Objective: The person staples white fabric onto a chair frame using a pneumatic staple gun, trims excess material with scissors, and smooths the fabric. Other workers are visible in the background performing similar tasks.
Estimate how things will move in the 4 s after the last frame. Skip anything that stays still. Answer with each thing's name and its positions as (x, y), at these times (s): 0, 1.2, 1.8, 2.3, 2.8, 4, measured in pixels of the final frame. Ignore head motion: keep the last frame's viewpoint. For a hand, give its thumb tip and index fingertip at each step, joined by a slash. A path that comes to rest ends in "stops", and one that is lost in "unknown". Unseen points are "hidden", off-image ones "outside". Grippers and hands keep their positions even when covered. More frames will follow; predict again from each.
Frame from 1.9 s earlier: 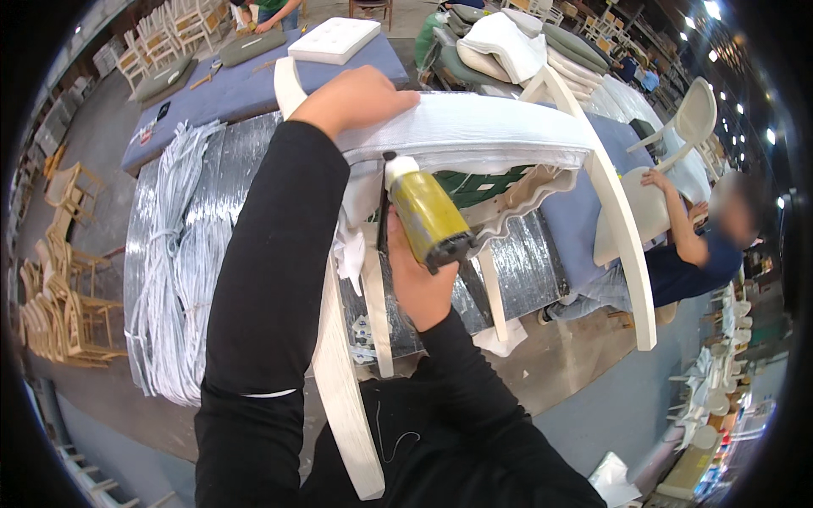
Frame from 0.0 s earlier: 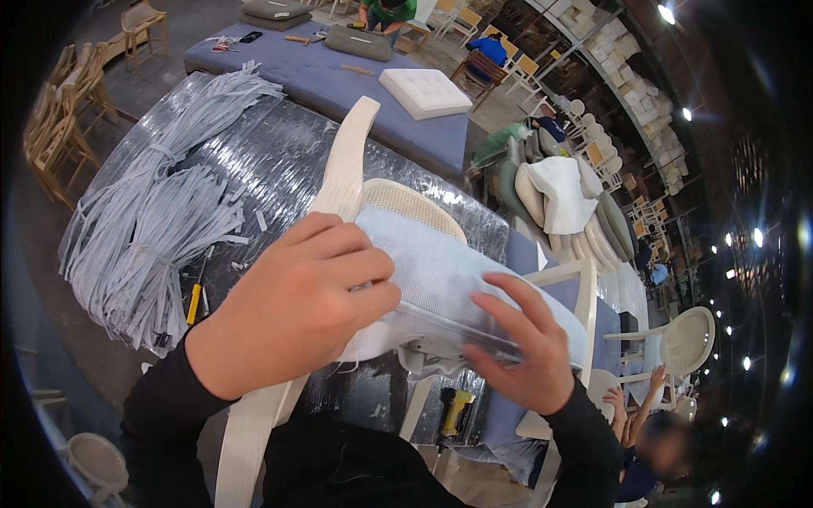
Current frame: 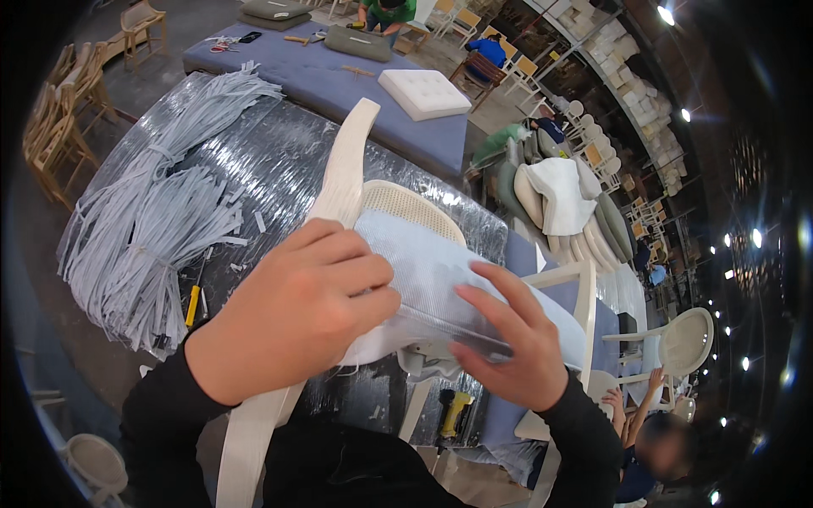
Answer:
red and white handled scissors: hidden hidden (293, 388) (208, 331) (204, 344) (297, 370)
pale fabric piping strip: (438, 321) (355, 324) (349, 289) (320, 289) (317, 287) (276, 266)
left hand: (363, 313)/(377, 303) (347, 315)/(348, 305) (318, 283)/(306, 273) (213, 338)/(200, 338) (202, 345)/(204, 349) (327, 450)/(270, 460)
right hand: (461, 344)/(463, 289) (426, 335)/(429, 255) (485, 286)/(471, 246) (478, 295)/(465, 263) (245, 291)/(269, 270) (212, 273)/(228, 269)

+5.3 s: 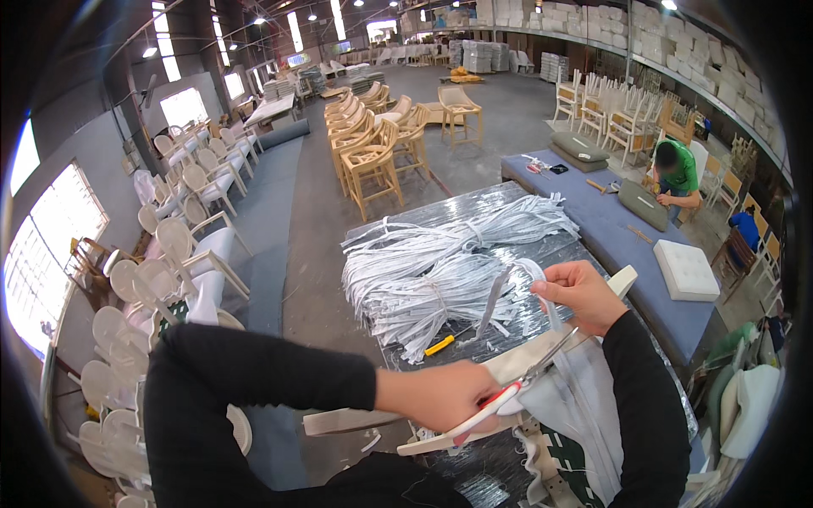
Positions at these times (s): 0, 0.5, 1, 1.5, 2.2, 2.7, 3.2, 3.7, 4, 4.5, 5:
red and white handled scissors: (514, 389) (566, 419) (579, 339) (576, 333) (577, 336) (581, 336) (575, 339) (542, 425) (535, 423) stops
pale fabric piping strip: (556, 328) (572, 368) (586, 398) (584, 384) (578, 389) (579, 390) (577, 392) (567, 364) stops
short pale piping offcut: (506, 276) (479, 323) stops
left hand: (498, 428)/(475, 430) (554, 447)/(555, 422) (571, 364)/(566, 323) (572, 360)/(564, 323) (569, 360)/(562, 325) (568, 361)/(564, 330) (567, 365)/(560, 337) (544, 467)/(541, 459) (539, 464)/(531, 463) (538, 457)/(531, 457) (539, 452)/(531, 452)
right hand: (535, 285)/(532, 294) (563, 370)/(568, 359) (574, 365)/(572, 350) (582, 358)/(580, 349) (576, 364)/(582, 357) (580, 362)/(582, 357) (579, 362)/(578, 355) (581, 358)/(583, 357) stops

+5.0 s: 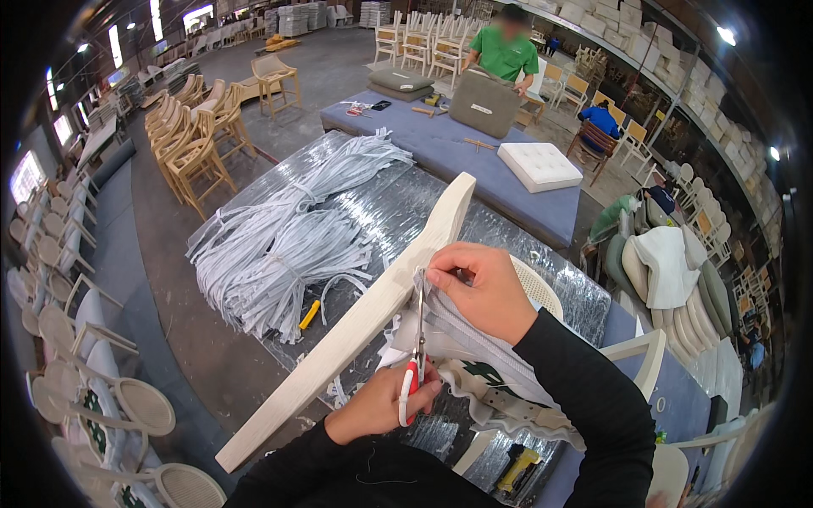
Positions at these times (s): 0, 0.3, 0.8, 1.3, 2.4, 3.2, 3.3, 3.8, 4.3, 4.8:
red and white handled scissors: (418, 353) (417, 354) (415, 355) (393, 317) (419, 363) (420, 365) (420, 364) (421, 365) (423, 367) (427, 369)
left hand: (440, 386)/(435, 388) (439, 388)/(432, 386) (438, 388)/(436, 388) (429, 344)/(416, 336) (439, 397)/(437, 396) (439, 401)/(437, 399) (439, 400)/(437, 397) (440, 400)/(438, 398) (441, 404)/(439, 402) (445, 404)/(442, 400)

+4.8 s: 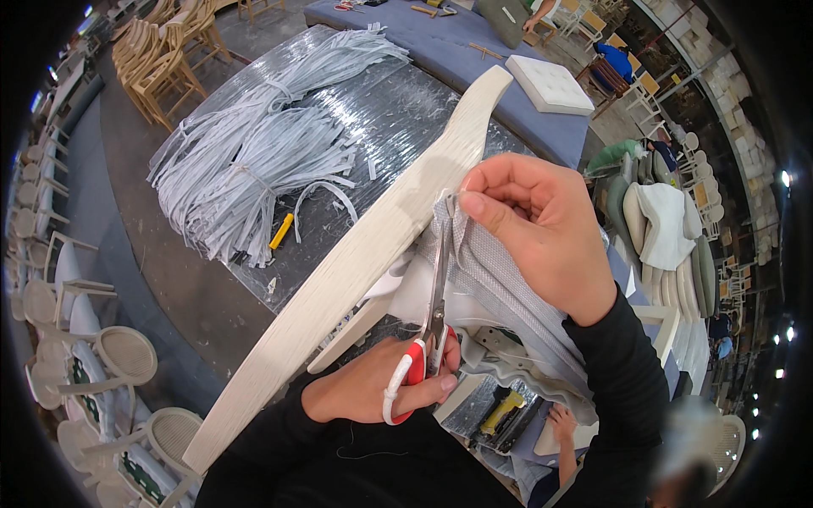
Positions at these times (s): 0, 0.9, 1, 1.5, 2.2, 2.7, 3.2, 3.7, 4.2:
red and white handled scissors: (432, 330) (426, 189) (418, 186) (376, 227) (402, 197) (390, 328) (377, 329) (369, 332) (358, 339)
pale fabric piping strip: (455, 221) (448, 220) (445, 219) (435, 214) (440, 227) (442, 239) (454, 247) (450, 244) (456, 239)
left hand: (456, 383)/(448, 370) (424, 230)/(408, 210) (423, 218)/(406, 197) (427, 233)/(404, 220) (416, 227)/(395, 217) (407, 377)/(392, 357) (381, 348)/(374, 331) (383, 346)/(384, 327) (366, 348)/(359, 341)
right hand: (466, 203)/(467, 198) (455, 206)/(453, 200) (452, 205)/(450, 200) (444, 200)/(444, 201) (447, 228)/(432, 212) (449, 253)/(450, 231) (467, 252)/(456, 241) (462, 250)/(450, 236) (461, 245)/(454, 231)

